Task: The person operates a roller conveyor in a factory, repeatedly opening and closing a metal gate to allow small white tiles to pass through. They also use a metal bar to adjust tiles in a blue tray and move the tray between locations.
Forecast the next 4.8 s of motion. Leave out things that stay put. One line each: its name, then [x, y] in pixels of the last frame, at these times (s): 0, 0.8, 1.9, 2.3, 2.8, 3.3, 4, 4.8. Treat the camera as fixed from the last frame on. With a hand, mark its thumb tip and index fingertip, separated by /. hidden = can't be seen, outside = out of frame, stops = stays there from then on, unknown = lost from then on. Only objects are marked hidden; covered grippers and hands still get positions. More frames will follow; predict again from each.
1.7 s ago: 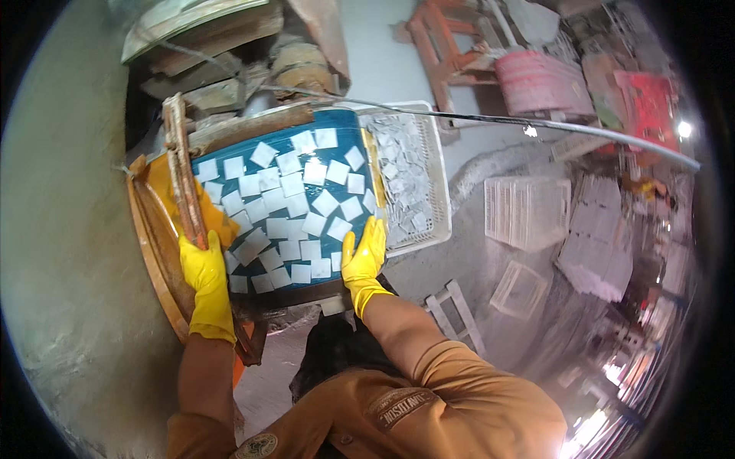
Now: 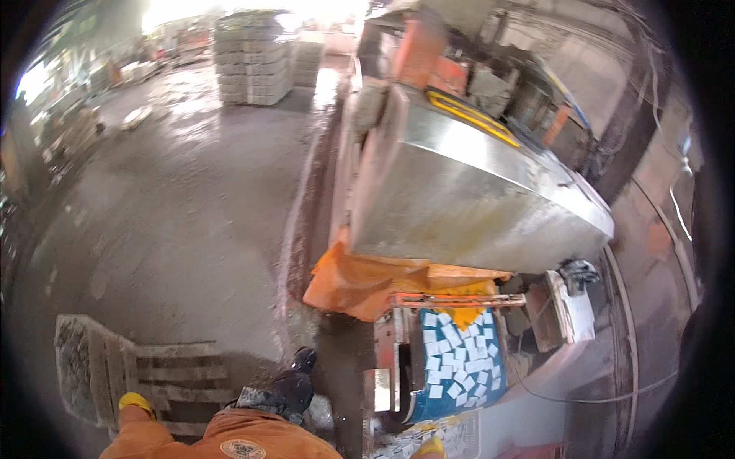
left hand: [170, 410]/[162, 403] [230, 338]/[225, 330] [193, 310]/[190, 322] [213, 235]/[204, 242] [220, 195]/[212, 200] [263, 141]/[260, 143] [261, 131]/[255, 135] [297, 95]/[295, 96]
right hand: [430, 407]/[434, 408] [332, 355]/[343, 355] [331, 143]/[343, 137] [368, 142]/[382, 140] [383, 150]/[390, 161] [383, 128]/[388, 133] [368, 89]/[376, 82] [370, 79]/[377, 84]

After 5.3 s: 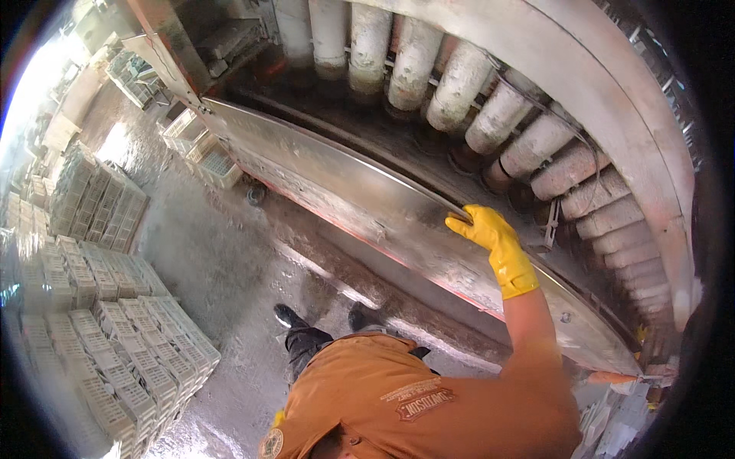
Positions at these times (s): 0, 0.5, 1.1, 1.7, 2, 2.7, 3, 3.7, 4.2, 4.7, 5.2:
left hand: [286, 405]/[279, 405] [224, 170]/[215, 156] [245, 97]/[237, 95] [241, 107]/[232, 106] stops
right hand: [448, 223]/[461, 215] [483, 195]/[494, 209] [501, 223]/[505, 234] [494, 234]/[499, 241] [493, 231]/[502, 239] [494, 234]/[502, 243] [494, 237]/[503, 245] [493, 232]/[502, 242] stops

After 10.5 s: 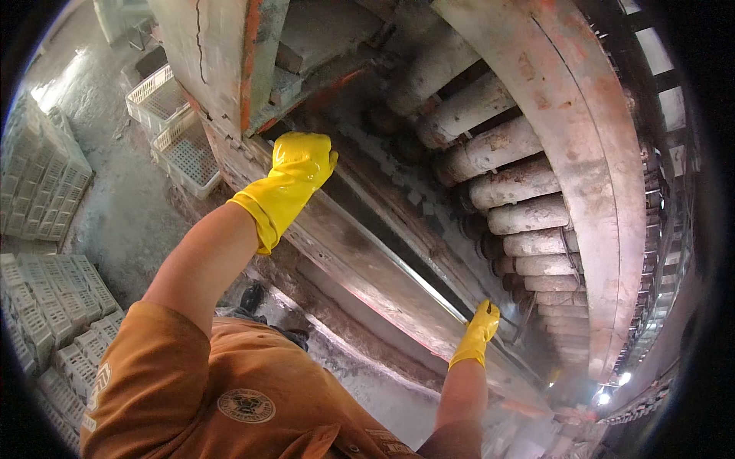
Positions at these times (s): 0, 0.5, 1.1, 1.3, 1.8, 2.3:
left hand: [337, 154]/[319, 150] [348, 143]/[333, 139] [355, 136]/[340, 131] [355, 137]/[340, 130] [345, 147]/[328, 139] [331, 159]/[315, 149]
right hand: [486, 299]/[487, 302] [491, 286]/[492, 291] [493, 281]/[493, 284] [494, 278]/[494, 281] [490, 289]/[491, 293] [484, 300]/[484, 303]

